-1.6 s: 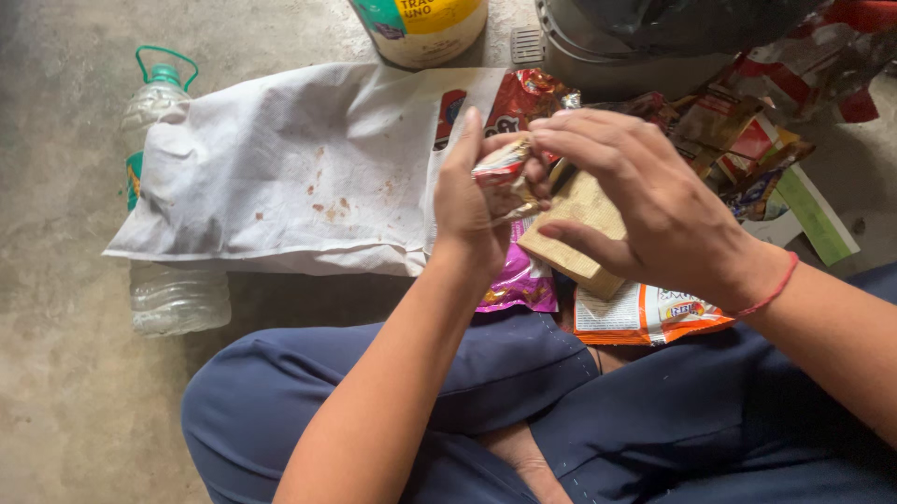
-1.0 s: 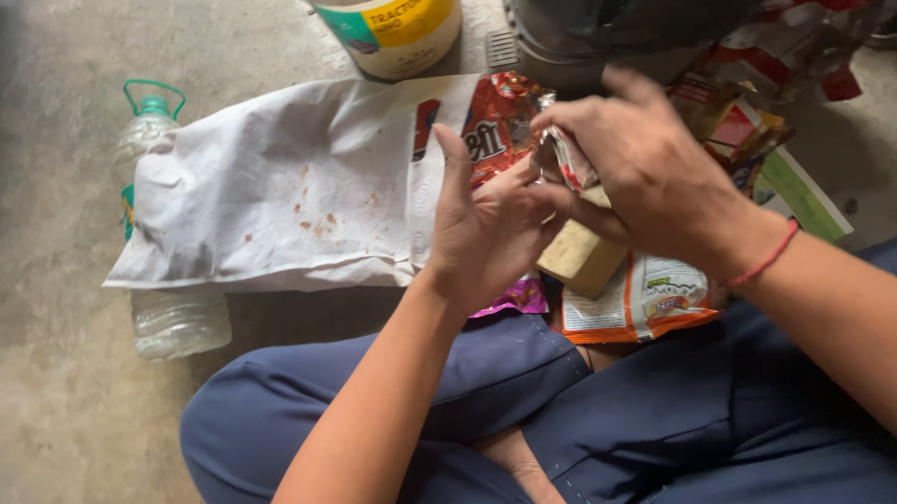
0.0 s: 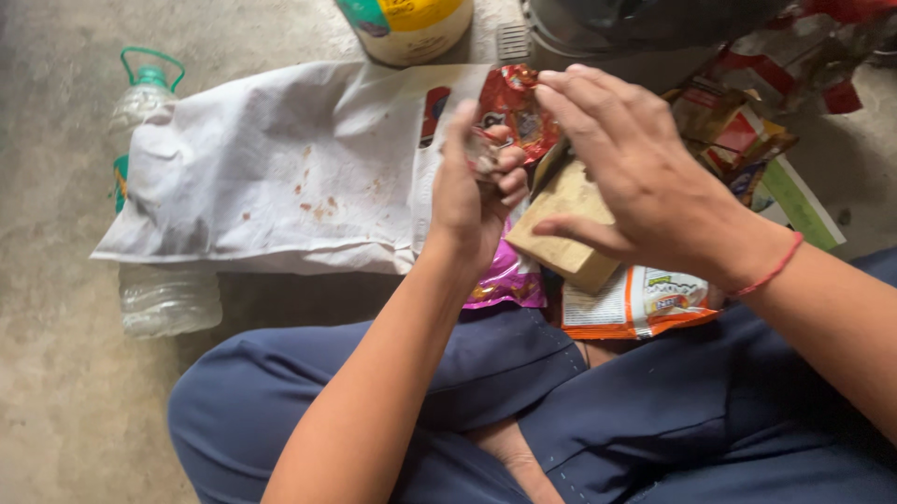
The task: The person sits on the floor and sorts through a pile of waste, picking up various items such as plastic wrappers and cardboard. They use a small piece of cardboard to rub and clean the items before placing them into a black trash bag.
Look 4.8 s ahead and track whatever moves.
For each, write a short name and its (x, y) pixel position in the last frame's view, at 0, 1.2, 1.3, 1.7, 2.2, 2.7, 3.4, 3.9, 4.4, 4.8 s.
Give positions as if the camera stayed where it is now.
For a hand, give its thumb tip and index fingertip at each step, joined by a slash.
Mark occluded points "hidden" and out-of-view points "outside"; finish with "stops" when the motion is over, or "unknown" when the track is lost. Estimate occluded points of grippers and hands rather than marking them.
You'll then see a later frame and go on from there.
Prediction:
small crumpled red and gold wrapper: (485, 157) (567, 192) (562, 185) (535, 141) (577, 160) (591, 180) (563, 177) (585, 164) (573, 155) (580, 160)
left hand: (464, 97)/(500, 130) (506, 150)/(580, 154) (549, 177)/(589, 171) (515, 128)/(556, 134) (590, 174)/(578, 182) (542, 155)/(589, 172) (548, 168)/(551, 201) (601, 168)/(599, 188) (585, 158)/(588, 160) (597, 186)/(588, 164)
right hand: (535, 230)/(548, 90) (588, 210)/(564, 152) (571, 225)/(555, 110) (547, 217)/(575, 71) (568, 217)/(570, 115) (598, 195)/(565, 143) (582, 189)/(573, 125) (577, 189)/(566, 129) (589, 191)/(570, 115) (594, 165)/(593, 137)

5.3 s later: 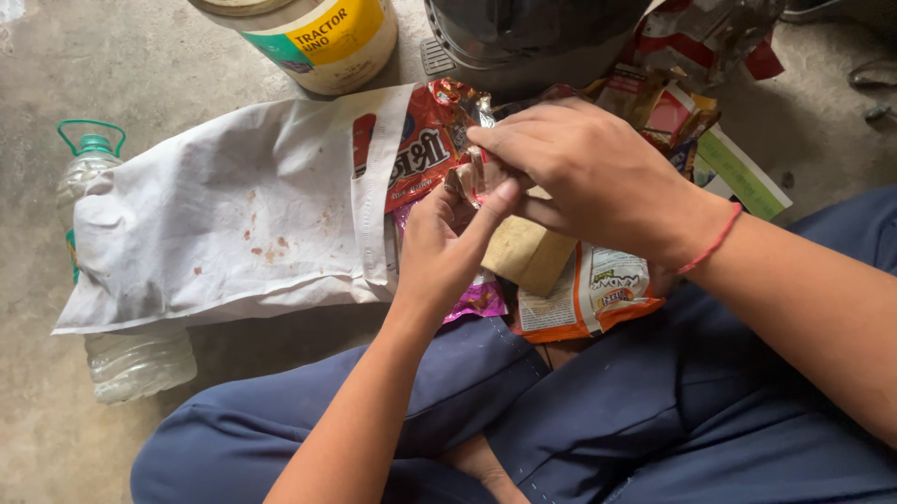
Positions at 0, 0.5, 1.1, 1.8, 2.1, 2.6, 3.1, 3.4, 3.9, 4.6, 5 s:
small crumpled red and gold wrapper: (484, 179) (497, 192) (500, 182) (514, 194) (541, 183) (505, 206) (456, 235) (474, 233) (585, 179) (470, 238) (423, 205)
left hand: (506, 195)/(503, 190) (485, 206)/(486, 162) (517, 204)/(530, 182) (529, 223)/(536, 182) (511, 207)/(497, 160) (469, 195)/(477, 125) (393, 152)/(471, 212) (342, 175)/(494, 144) (362, 165)/(480, 160) (380, 169)/(468, 219) (326, 178)/(414, 168)
right hand: (496, 204)/(478, 132) (505, 205)/(468, 157) (496, 194)/(460, 152) (511, 210)/(461, 119) (524, 191)/(497, 160) (476, 258)/(433, 139) (474, 280)/(429, 133) (483, 274)/(413, 172) (529, 167)/(555, 177) (476, 261)/(467, 184) (454, 276)/(437, 218)

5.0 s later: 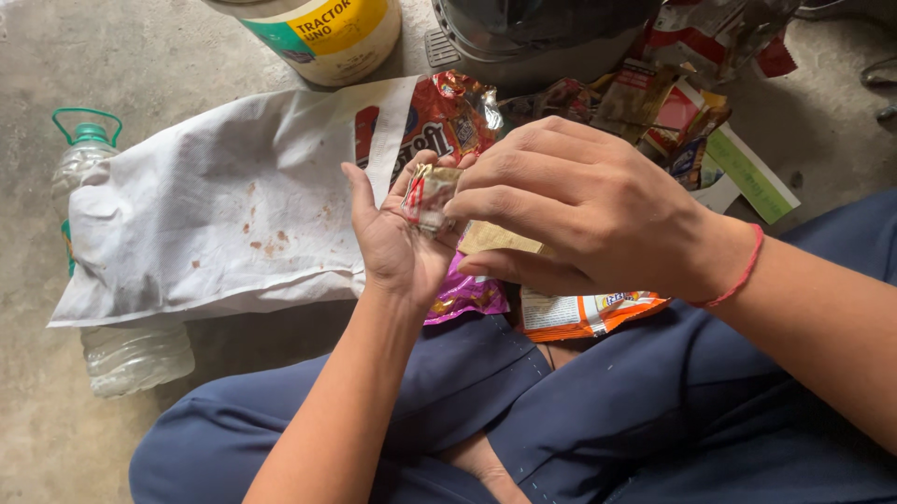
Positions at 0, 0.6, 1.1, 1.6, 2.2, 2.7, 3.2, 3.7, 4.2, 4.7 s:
small crumpled red and gold wrapper: (433, 196) (686, 138) (521, 206) (419, 212) (622, 164) (513, 225) (404, 206) (479, 205) (556, 203) (636, 201)
left hand: (337, 168)/(425, 159) (437, 158)/(567, 173) (472, 157)/(522, 161) (360, 136)/(398, 180) (487, 153)/(585, 185) (432, 158)/(518, 155) (382, 156)/(408, 199) (437, 150)/(500, 135) (513, 173)/(509, 152) (472, 181)/(464, 160)
right hand: (464, 267)/(448, 208) (580, 142)/(626, 144) (508, 297)/(488, 164) (478, 284)/(474, 207) (523, 148)/(589, 170) (476, 261)/(473, 215) (442, 279)/(425, 220) (499, 201)/(492, 171) (563, 193)/(577, 169) (639, 138)/(643, 114)

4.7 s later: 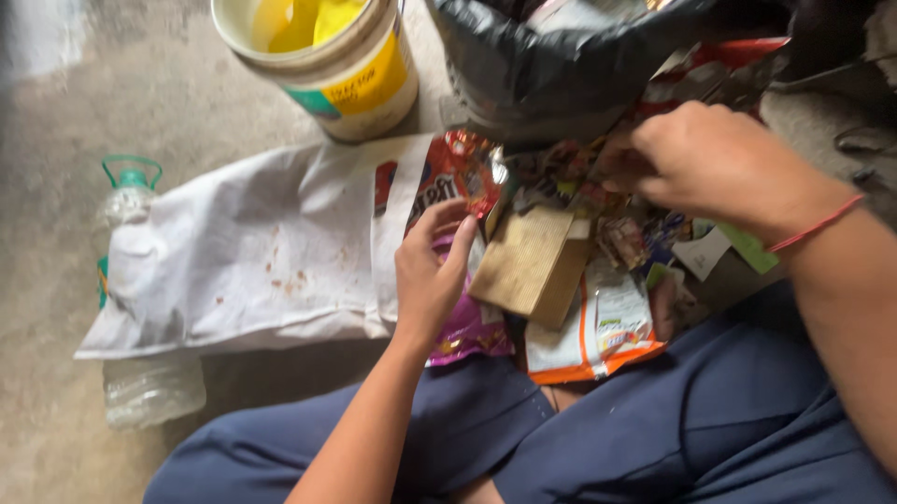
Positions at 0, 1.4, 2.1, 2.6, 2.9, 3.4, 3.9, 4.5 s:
tan ribbed cardboard-like piece: (533, 263) (533, 263) (535, 279) (493, 232) (464, 221) (453, 215) stops
white and orange snack wrapper: (594, 329) (594, 329) (594, 329) (594, 329) (587, 318) (435, 244) (450, 273) (560, 194)
left hand: (472, 220)/(464, 200) (448, 201)/(436, 174) (514, 247)/(475, 198) (475, 241)/(448, 198) (440, 213)/(409, 172) (487, 255)/(445, 184) (470, 264)/(483, 240) (419, 224)/(494, 191)
right hand: (625, 184)/(628, 162) (567, 153)/(560, 128) (573, 240)/(526, 233) (590, 252)/(596, 200) (606, 274)/(599, 233) (521, 234)/(506, 207) (472, 342)/(456, 207) (544, 205)/(506, 209)

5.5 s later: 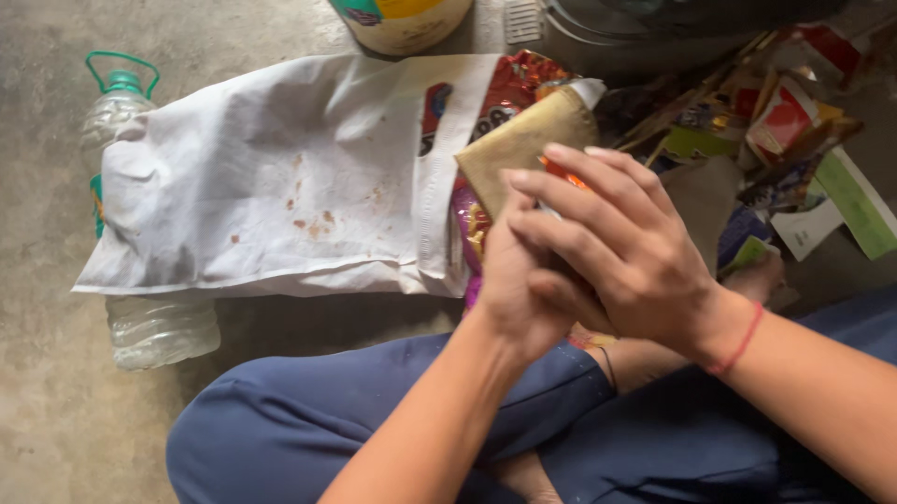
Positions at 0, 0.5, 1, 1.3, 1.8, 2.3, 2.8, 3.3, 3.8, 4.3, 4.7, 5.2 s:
white and orange snack wrapper: (561, 185) outside (496, 192) (412, 212) (640, 184) (655, 181) (489, 246) (510, 265) (894, 134) (531, 215) (378, 207) (614, 215)
left hand: (510, 168)/(592, 158) (512, 162)/(633, 170) (411, 138)/(483, 159) (357, 115)/(403, 188) (569, 169)/(623, 151) (562, 176)/(583, 117) (611, 164)/(591, 103) (576, 180)/(603, 164) (615, 201)/(653, 173) (486, 155)/(541, 124) (339, 103)/(400, 166) (569, 181)/(659, 169)
right hand: (515, 280)/(518, 206) outside/(718, 128) (452, 391)/(426, 248) (486, 357)/(461, 278) (587, 136)/(592, 142) (597, 103)/(610, 152) (666, 139)/(626, 81) (522, 253)/(518, 179) outside/(780, 115) (512, 205)/(498, 132) (497, 280)/(473, 235) (581, 125)/(608, 143)

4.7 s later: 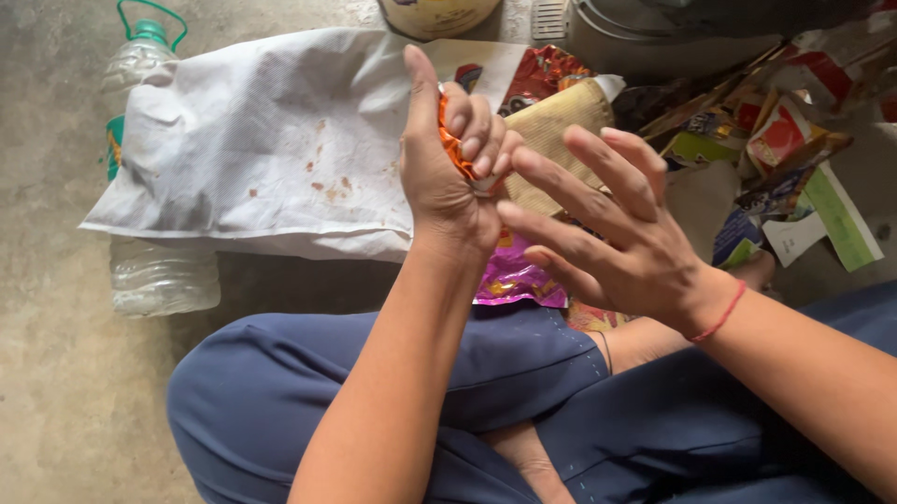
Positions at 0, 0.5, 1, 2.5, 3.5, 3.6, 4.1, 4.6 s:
white and orange snack wrapper: (460, 140) (666, 154) (720, 68) (733, 125) (525, 172) (565, 169) (742, 113) (575, 167)
left hand: (399, 57)/(447, 129) (606, 164)/(688, 166) (572, 158)/(632, 136) (631, 181)/(712, 193) (486, 101)/(513, 81) (531, 106)/(568, 80) (617, 156)/(666, 157) (521, 122)/(604, 120)
right hand: (526, 252)/(513, 203) (634, 104)/(654, 127) (694, 54)/(686, 64) outside/(739, 109) (523, 236)/(521, 148) (538, 229)/(538, 140) (729, 55)/(690, 124) (550, 204)/(564, 129)

